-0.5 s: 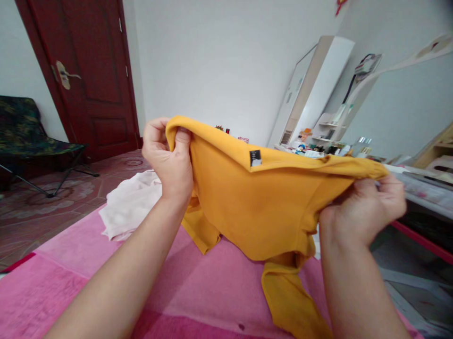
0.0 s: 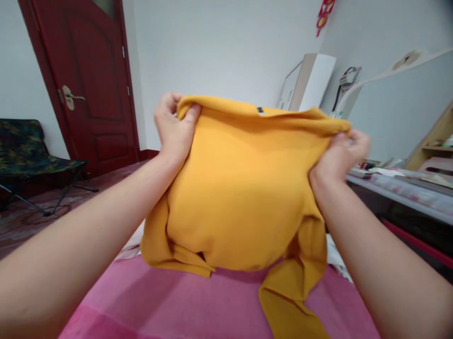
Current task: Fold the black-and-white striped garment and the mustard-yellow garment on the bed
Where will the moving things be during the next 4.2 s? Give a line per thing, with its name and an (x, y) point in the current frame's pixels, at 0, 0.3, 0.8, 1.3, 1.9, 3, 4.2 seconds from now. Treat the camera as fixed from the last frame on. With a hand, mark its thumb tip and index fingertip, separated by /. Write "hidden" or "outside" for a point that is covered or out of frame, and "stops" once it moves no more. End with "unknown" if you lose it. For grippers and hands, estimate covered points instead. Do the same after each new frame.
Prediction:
mustard-yellow long-sleeved garment: (241, 193) (224, 222) (216, 223) (217, 222) (228, 217) (223, 216) (227, 210)
left hand: (197, 119)/(193, 116) (208, 187)/(210, 177) (198, 286)/(203, 280) (177, 169)/(176, 162) (227, 232)/(224, 219) (227, 232)/(223, 219) (232, 250)/(228, 244)

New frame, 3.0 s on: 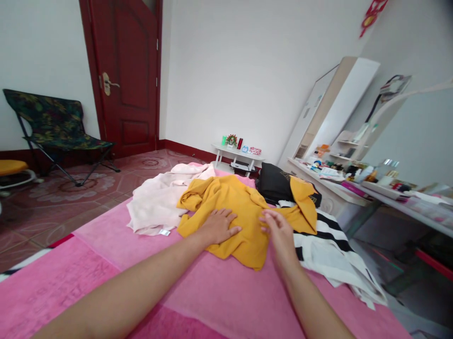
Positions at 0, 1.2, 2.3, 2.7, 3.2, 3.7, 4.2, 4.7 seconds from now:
left hand: (241, 228)/(237, 216) (248, 246)/(243, 240) (198, 174)/(198, 178) (212, 192)/(210, 191) (220, 192)/(220, 185) (222, 218)/(223, 211) (223, 215)/(219, 215) (223, 215)/(219, 215)
right hand: (267, 215)/(266, 213) (272, 224)/(273, 223) (262, 224)/(262, 215) (277, 222)/(279, 218) (241, 250)/(247, 241) (257, 232)/(254, 234) stops

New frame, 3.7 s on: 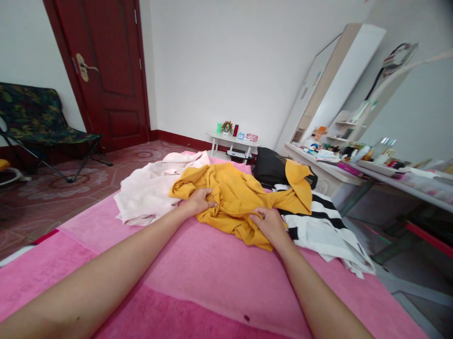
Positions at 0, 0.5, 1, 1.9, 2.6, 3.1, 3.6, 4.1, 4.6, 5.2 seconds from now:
mustard-yellow long-sleeved garment: (235, 200) (235, 201) (235, 201) (236, 201) (255, 166) (241, 212) (237, 244) (239, 230) (234, 225) (241, 228)
left hand: (217, 205)/(217, 198) (218, 201)/(213, 202) (217, 201)/(213, 202) (218, 202)/(214, 201) (170, 118)/(177, 115) (136, 212)/(158, 226) (183, 303)/(200, 289) (237, 202)/(239, 205) (228, 187)/(225, 177) (235, 184)/(232, 181)
right hand: (252, 216)/(250, 217) (249, 216)/(249, 219) (249, 216)/(248, 219) (249, 216)/(248, 218) (370, 155)/(362, 151) (381, 241)/(362, 241) unknown

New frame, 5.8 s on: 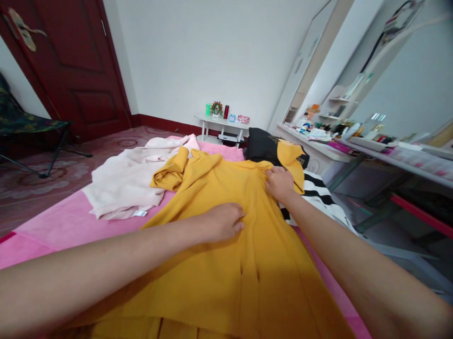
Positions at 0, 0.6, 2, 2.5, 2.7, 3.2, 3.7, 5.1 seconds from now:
mustard-yellow long-sleeved garment: (234, 247) (232, 214) (225, 241) (220, 239) (218, 239) (214, 238) (212, 221) (221, 218)
left hand: (245, 228)/(244, 221) (277, 262)/(273, 263) (162, 279)/(171, 272) unknown
right hand: (265, 181)/(266, 177) (286, 175)/(289, 174) (308, 298)/(296, 282) unknown

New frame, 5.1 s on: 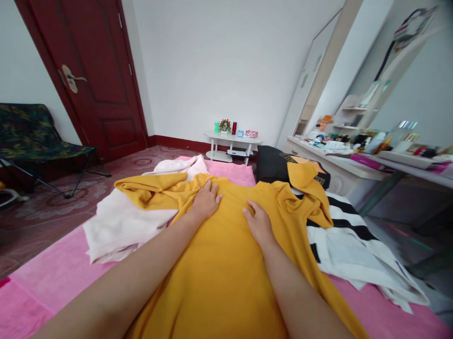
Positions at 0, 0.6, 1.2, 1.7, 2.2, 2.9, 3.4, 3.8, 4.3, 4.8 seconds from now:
mustard-yellow long-sleeved garment: (230, 250) (230, 250) (230, 250) (230, 250) (224, 261) (227, 276) (233, 274) (241, 280) (253, 267) (262, 257)
right hand: (243, 211)/(244, 202) (250, 197)/(256, 191) (238, 204)/(245, 196) (241, 214)/(248, 204) (240, 214)/(234, 214) (212, 232)/(207, 233) (240, 208)/(239, 202) (256, 193)/(254, 189) (260, 202)/(265, 192) (305, 194)/(298, 179)

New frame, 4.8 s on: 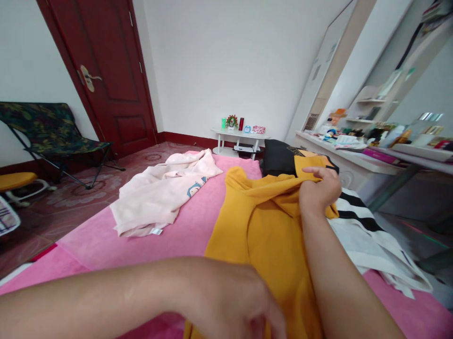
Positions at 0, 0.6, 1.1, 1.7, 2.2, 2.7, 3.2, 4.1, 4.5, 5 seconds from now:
mustard-yellow long-sleeved garment: (268, 240) (258, 235) (260, 230) (260, 232) (254, 262) (249, 311) (249, 311) (271, 264) stops
right hand: (311, 183)/(304, 169) (278, 164)/(279, 158) (256, 178)/(255, 181) (244, 178)/(243, 173) (247, 193)/(243, 186) (252, 275)/(234, 266) (254, 285)/(241, 286) (298, 192)/(293, 188) (295, 202)/(292, 201) (292, 196)/(300, 202)

